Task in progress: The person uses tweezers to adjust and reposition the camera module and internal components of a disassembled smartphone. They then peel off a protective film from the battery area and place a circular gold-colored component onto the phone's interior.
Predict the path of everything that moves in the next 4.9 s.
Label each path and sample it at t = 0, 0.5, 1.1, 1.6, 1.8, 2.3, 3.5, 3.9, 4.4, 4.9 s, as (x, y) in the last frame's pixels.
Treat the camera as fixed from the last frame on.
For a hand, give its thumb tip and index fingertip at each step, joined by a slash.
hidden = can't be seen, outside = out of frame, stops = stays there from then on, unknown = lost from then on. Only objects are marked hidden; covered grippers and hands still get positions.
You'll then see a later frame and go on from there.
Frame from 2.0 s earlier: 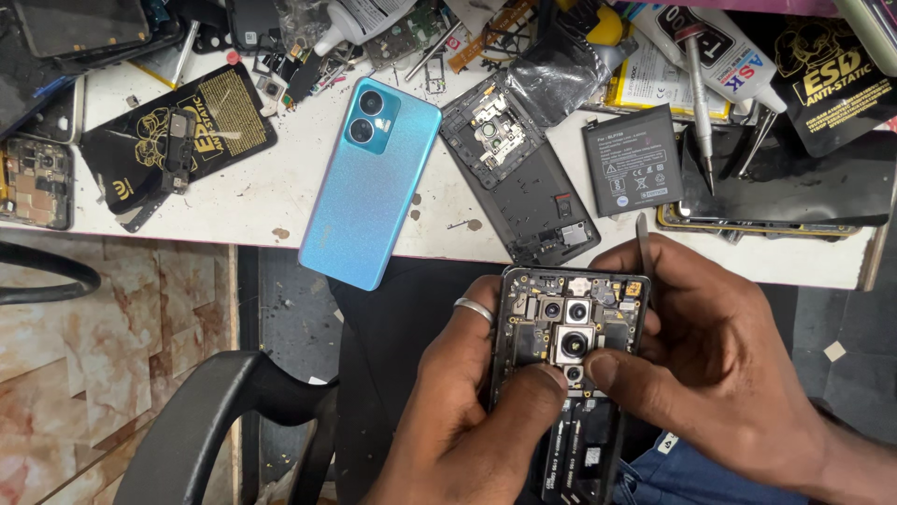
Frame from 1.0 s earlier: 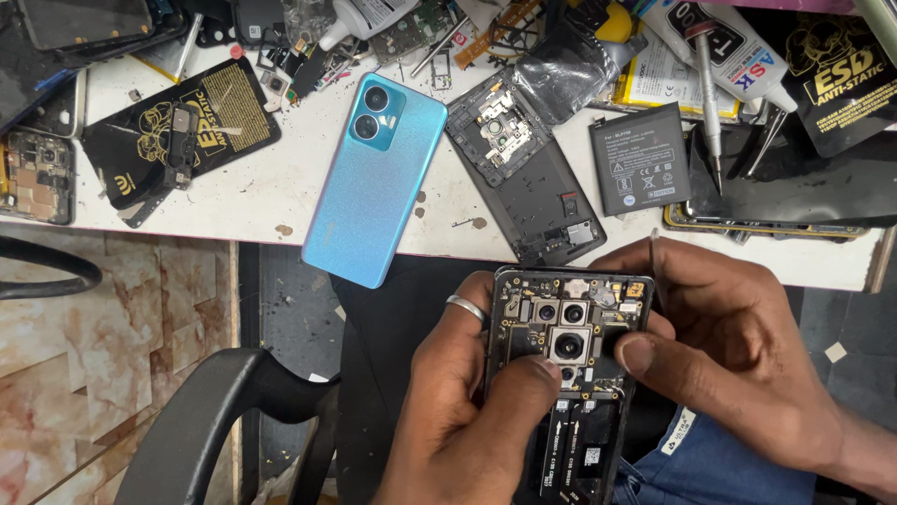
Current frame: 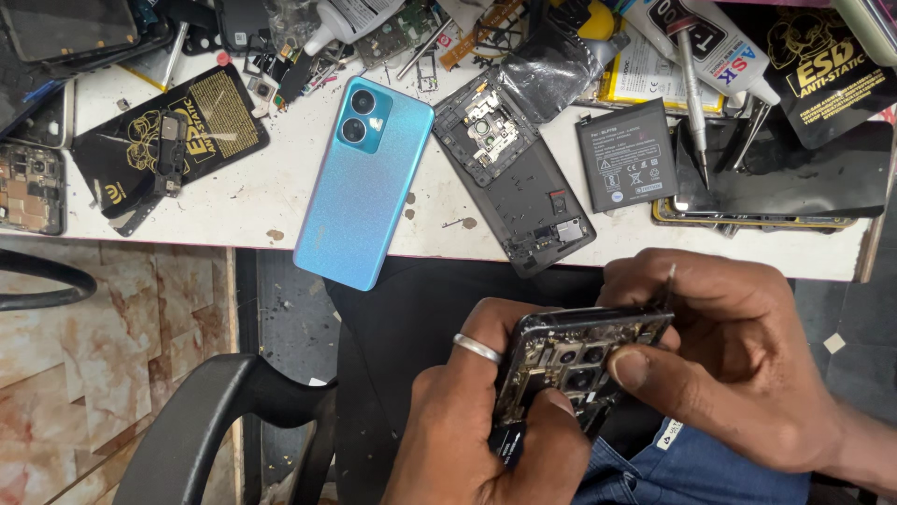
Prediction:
metal tweezers: (667, 290) (676, 299) (651, 275) (647, 270) (638, 264) (639, 258) (622, 262) (627, 273) (622, 276) (634, 301)
left hand: (552, 392)/(560, 331) (553, 401)/(563, 331) (549, 388)/(556, 330) (541, 385)/(557, 335) (540, 382)/(559, 326) (542, 380)/(551, 326) (547, 393)/(564, 321) (556, 388)/(555, 319) (555, 392)/(555, 326) (524, 346)/(545, 358)
right hand: (624, 363)/(616, 328) (628, 370)/(625, 336) (612, 381)/(590, 316) (605, 383)/(581, 311) (604, 398)/(575, 315) (591, 392)/(585, 307) (604, 375)/(564, 298) (595, 370)/(588, 330) (602, 339)/(596, 334) (594, 352)/(615, 356)

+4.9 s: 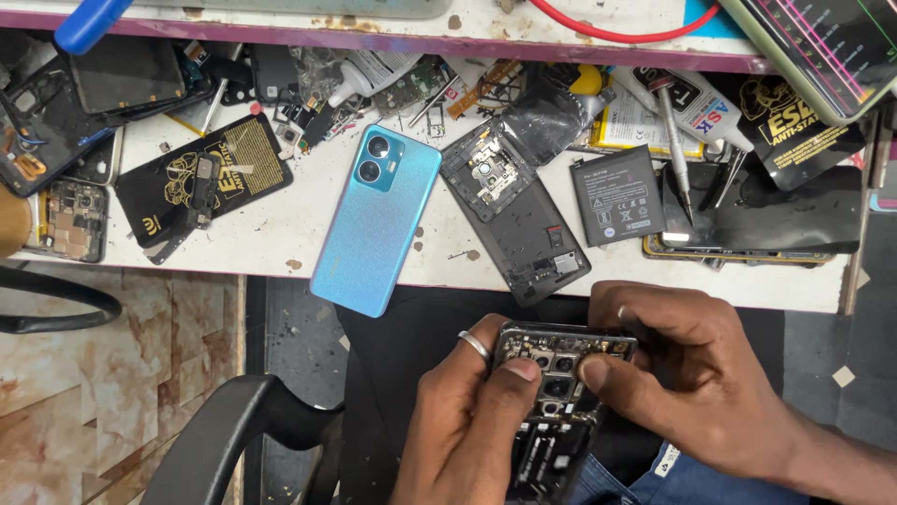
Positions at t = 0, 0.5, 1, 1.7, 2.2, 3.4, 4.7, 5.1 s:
opened black smartphone: (554, 418) (544, 404) (533, 400) (538, 398) (531, 397) (538, 396) (524, 410) (528, 414)
metal tweezers: (628, 323) (620, 307) (605, 301) (610, 305) (611, 302) (603, 290) (685, 235) (681, 237)
left hand: (524, 363)/(545, 374) (514, 346)/(538, 348) (510, 335)/(535, 332) (519, 353)/(523, 326) (501, 340)/(533, 337) (515, 353)/(531, 341) (487, 338)/(521, 332) (488, 342)/(520, 347)
right hand: (592, 371)/(612, 375) (576, 370)/(570, 340) (559, 385)/(551, 325) (576, 347)/(557, 322) (589, 342)/(560, 326) (597, 322)/(572, 326) (735, 167)/(683, 215) (664, 256)/(665, 229)

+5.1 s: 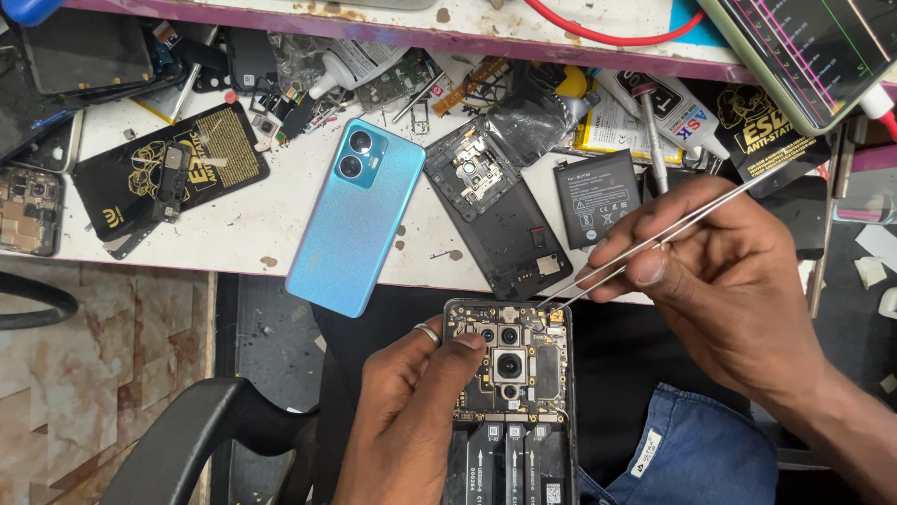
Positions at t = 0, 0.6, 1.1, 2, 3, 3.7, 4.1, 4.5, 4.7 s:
opened black smartphone: (510, 415) (511, 415) (498, 379) (511, 368) (529, 381) (525, 386) (522, 395) (515, 399) (515, 400)
metal tweezers: (659, 238) (651, 239) (650, 242) (568, 283) (578, 280) stops
left hand: (471, 343)/(502, 348) (467, 335)/(494, 337) (443, 324)/(467, 296) (444, 330)/(444, 312) (470, 354)/(481, 329) (459, 351)/(472, 326) (463, 354)/(479, 325) (463, 349)/(486, 322) (458, 360)/(478, 330)
right hand: (643, 257)/(644, 230) (630, 259)/(637, 236) (654, 249)/(649, 232) (574, 299)/(559, 263) (589, 286)/(587, 272) (572, 305)/(583, 270) (574, 303)/(579, 277) (580, 291)/(584, 267) (584, 287)/(588, 266)

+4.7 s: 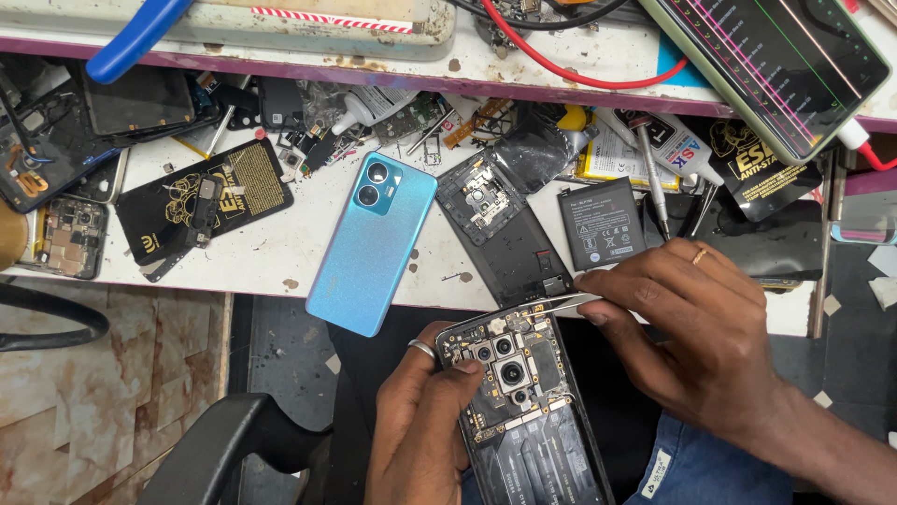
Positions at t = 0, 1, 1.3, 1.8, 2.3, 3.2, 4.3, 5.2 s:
metal tweezers: (582, 299) (581, 308) (582, 310) (582, 310) (581, 311) (607, 308) (577, 331) (594, 321)
left hand: (469, 374)/(487, 345) (471, 369)/(502, 343) (470, 366)/(503, 349) (466, 366)/(501, 345) (474, 372)/(501, 349) (465, 366)/(497, 343) (512, 390)/(521, 341) (518, 401)/(537, 353)
right hand: (587, 304)/(590, 284) (587, 308)/(599, 302) (592, 311)/(601, 306) (588, 312)/(591, 288) (588, 309)/(592, 291) (605, 301)/(607, 282) (545, 392)/(541, 356) (563, 359)/(545, 358)

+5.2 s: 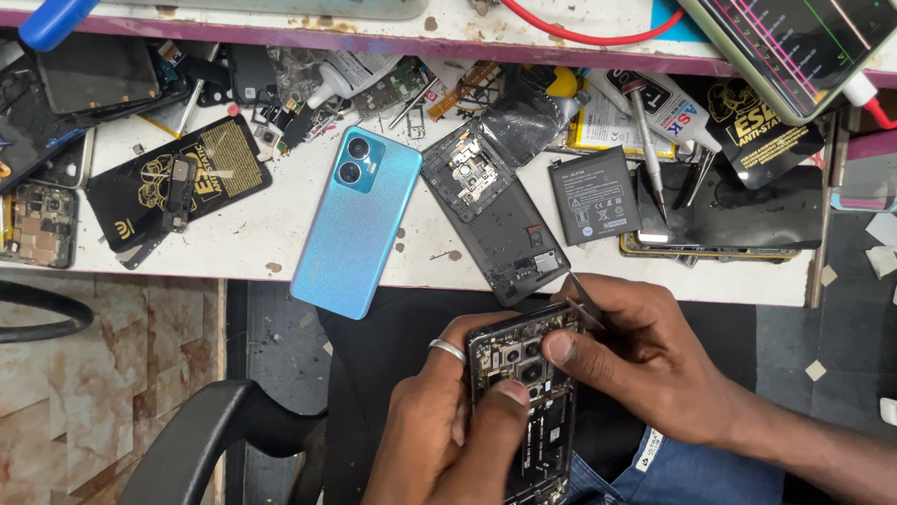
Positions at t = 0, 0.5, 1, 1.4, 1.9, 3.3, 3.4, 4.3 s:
opened black smartphone: (526, 404) (501, 398) (446, 350) (422, 320) (465, 302) (493, 321) (459, 314) (463, 425)
metal tweezers: (586, 303) (580, 316) (562, 310) (553, 313) (610, 237) (690, 211) (663, 240) (603, 377)
left hand: (506, 388)/(527, 337) (459, 348)/(465, 326) (340, 287)/(357, 272) (312, 266)/(346, 259) (340, 278)/(368, 268) (426, 360)/(417, 287) (421, 382)/(413, 288) (520, 434)/(510, 349)
right hand: (554, 343)/(536, 342) (544, 357)/(555, 353) (549, 338)/(533, 355) (543, 377)/(518, 333) (596, 289)/(570, 264) (640, 295)/(619, 269) (619, 321)/(597, 298) (612, 376)/(602, 327)

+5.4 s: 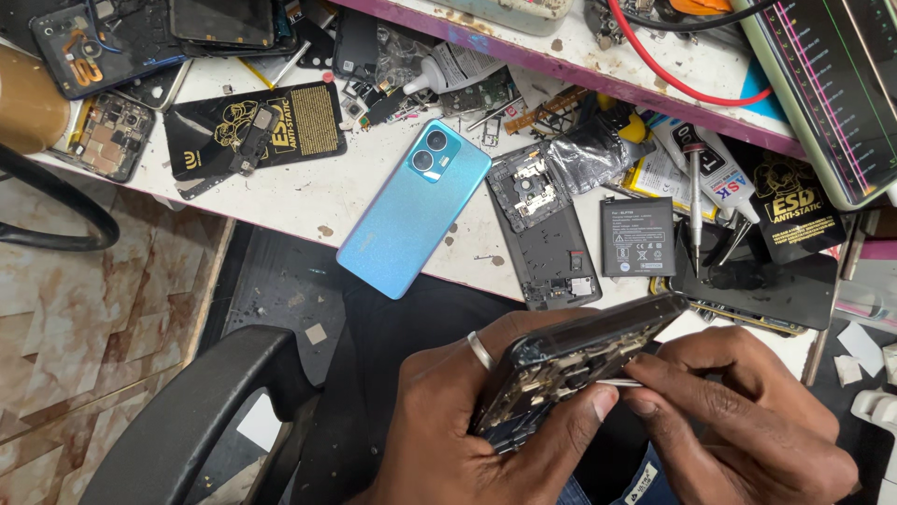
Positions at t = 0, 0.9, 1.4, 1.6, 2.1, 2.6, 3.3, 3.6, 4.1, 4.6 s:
opened black smartphone: (561, 382) (557, 379) (555, 376) (551, 370) (535, 372) (527, 370) (534, 366) (533, 366) (507, 364) (485, 363)
metal tweezers: (625, 383) (624, 385) (617, 382) (616, 376) (647, 349) (631, 333) (639, 308) (624, 309) (567, 324) (540, 405)
left hand: (602, 388)/(588, 321) (599, 395)/(592, 339) (589, 388)/(583, 329) (589, 383)/(584, 331) (585, 368)/(590, 326) (574, 362)/(581, 324) (581, 357)/(577, 327) (580, 354)/(580, 325) (560, 345)/(564, 317) (529, 337)/(518, 301)
right hand: (638, 386)/(644, 344) (631, 384)/(645, 346) (626, 385)/(635, 346) (624, 384)/(631, 345) (651, 345)/(649, 334) (637, 338)/(634, 328) (626, 331)/(614, 298) (609, 331)/(596, 307) (579, 345)/(564, 317) (556, 425)/(550, 416)

